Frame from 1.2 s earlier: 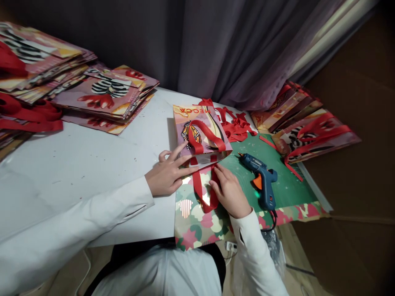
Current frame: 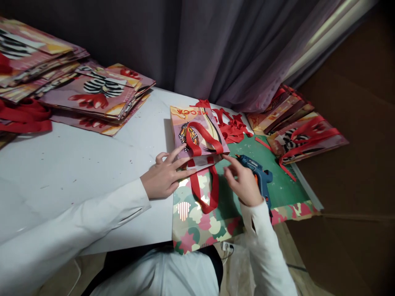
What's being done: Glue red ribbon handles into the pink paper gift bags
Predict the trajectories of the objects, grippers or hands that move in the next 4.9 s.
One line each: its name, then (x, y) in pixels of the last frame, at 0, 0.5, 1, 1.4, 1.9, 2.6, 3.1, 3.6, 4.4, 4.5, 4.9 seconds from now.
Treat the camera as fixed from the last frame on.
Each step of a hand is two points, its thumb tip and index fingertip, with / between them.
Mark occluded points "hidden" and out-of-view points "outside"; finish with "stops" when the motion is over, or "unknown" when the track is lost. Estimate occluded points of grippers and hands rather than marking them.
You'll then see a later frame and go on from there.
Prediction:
blue hot glue gun: (259, 175) (260, 177) (288, 181) (295, 190) (257, 182) (225, 164) (217, 161) (217, 161) (223, 162) (224, 163) (230, 163)
right hand: (229, 169)/(225, 161) (255, 184)/(260, 187) (279, 194)/(273, 181) (290, 209)/(264, 194) (246, 199)/(244, 193) (225, 180)/(222, 173) (217, 176)/(214, 169) (216, 176)/(215, 173) (224, 176)/(221, 170) (225, 175)/(222, 170) (229, 176)/(227, 172)

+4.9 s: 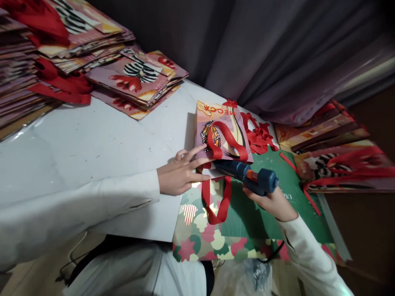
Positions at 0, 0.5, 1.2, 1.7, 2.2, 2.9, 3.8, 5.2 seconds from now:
pink butterfly gift bag with red handles: (221, 136) (216, 136) (213, 136) (212, 136) (212, 136) (221, 135) (220, 134) (211, 135)
blue hot glue gun: (250, 176) (254, 177) (251, 178) (234, 177) (269, 191) (244, 171) (243, 171) (258, 176)
right hand: (245, 190)/(243, 184) (253, 193)/(252, 188) (258, 190)/(265, 193) (254, 186)/(258, 188) (264, 209)/(265, 195) (241, 190)/(238, 179) (243, 190)/(240, 182) (262, 192)/(263, 187)

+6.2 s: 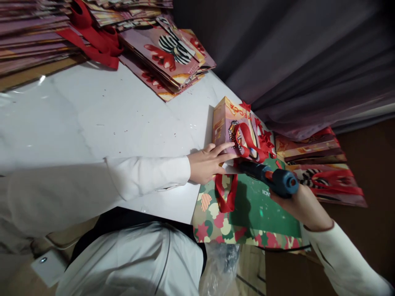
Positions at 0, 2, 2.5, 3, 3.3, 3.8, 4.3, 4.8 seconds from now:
pink butterfly gift bag with red handles: (235, 133) (239, 136) (243, 138) (249, 140) (242, 138) (242, 138) (237, 134) (236, 134)
blue hot glue gun: hidden (311, 197) (290, 201) stops
left hand: (211, 173)/(223, 175) (209, 172)/(225, 175) (216, 168)/(226, 170) (226, 168)/(235, 135) (223, 156)/(227, 132) (223, 156)/(226, 142) (221, 164)/(222, 158) (219, 161)/(217, 156)

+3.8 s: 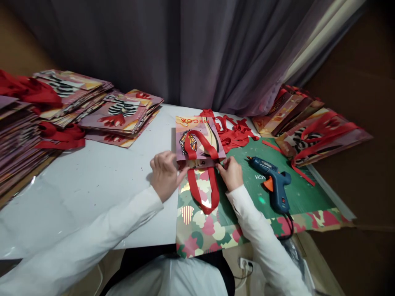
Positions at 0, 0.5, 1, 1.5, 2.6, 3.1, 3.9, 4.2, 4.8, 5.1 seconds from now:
pink butterfly gift bag with red handles: (199, 143) (198, 141) (198, 141) (199, 141) (187, 139) (193, 141) (190, 138) (186, 134) stops
left hand: (186, 167)/(178, 155) (196, 173)/(198, 167) (192, 171)/(192, 168) (183, 173)/(185, 177) (185, 161)/(191, 159) (180, 162)/(186, 163) (174, 154)/(178, 154) (173, 150)/(177, 149) (177, 153)/(180, 153) (176, 152)/(180, 153)
right hand: (218, 165)/(221, 164) (196, 169)/(196, 167) (208, 167)/(205, 167) (218, 168)/(212, 167) (199, 165)/(192, 157) (209, 161)/(200, 158) (214, 161)/(202, 152) (238, 161)/(230, 153) (204, 159)/(201, 156) (211, 156)/(210, 158)

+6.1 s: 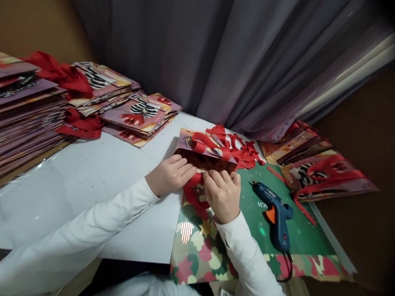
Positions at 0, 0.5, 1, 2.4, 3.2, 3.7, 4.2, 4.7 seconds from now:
pink butterfly gift bag with red handles: (206, 151) (206, 153) (206, 154) (204, 154) (207, 155) (207, 156) (210, 156) (207, 161)
left hand: (194, 170)/(193, 173) (193, 169)/(196, 172) (194, 169)/(195, 171) (196, 174)/(196, 176) (188, 167)/(193, 169) (187, 165)/(191, 169) (187, 170)/(192, 173) (195, 180)/(193, 182)
right hand: (205, 177)/(203, 175) (242, 182)/(240, 181) (256, 186)/(254, 181) (206, 180)/(202, 176) (225, 176)/(217, 173) (226, 177)/(218, 172) (233, 179)/(225, 174) (212, 211)/(205, 205)

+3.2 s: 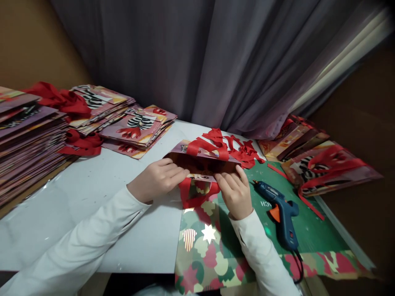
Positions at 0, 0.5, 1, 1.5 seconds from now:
left hand: (183, 173)/(189, 175) (182, 172)/(187, 175) (182, 177)/(188, 179) (192, 186)/(192, 188)
right hand: (222, 178)/(214, 176) (223, 179)/(215, 176) (230, 180)/(222, 176) (212, 215)/(205, 210)

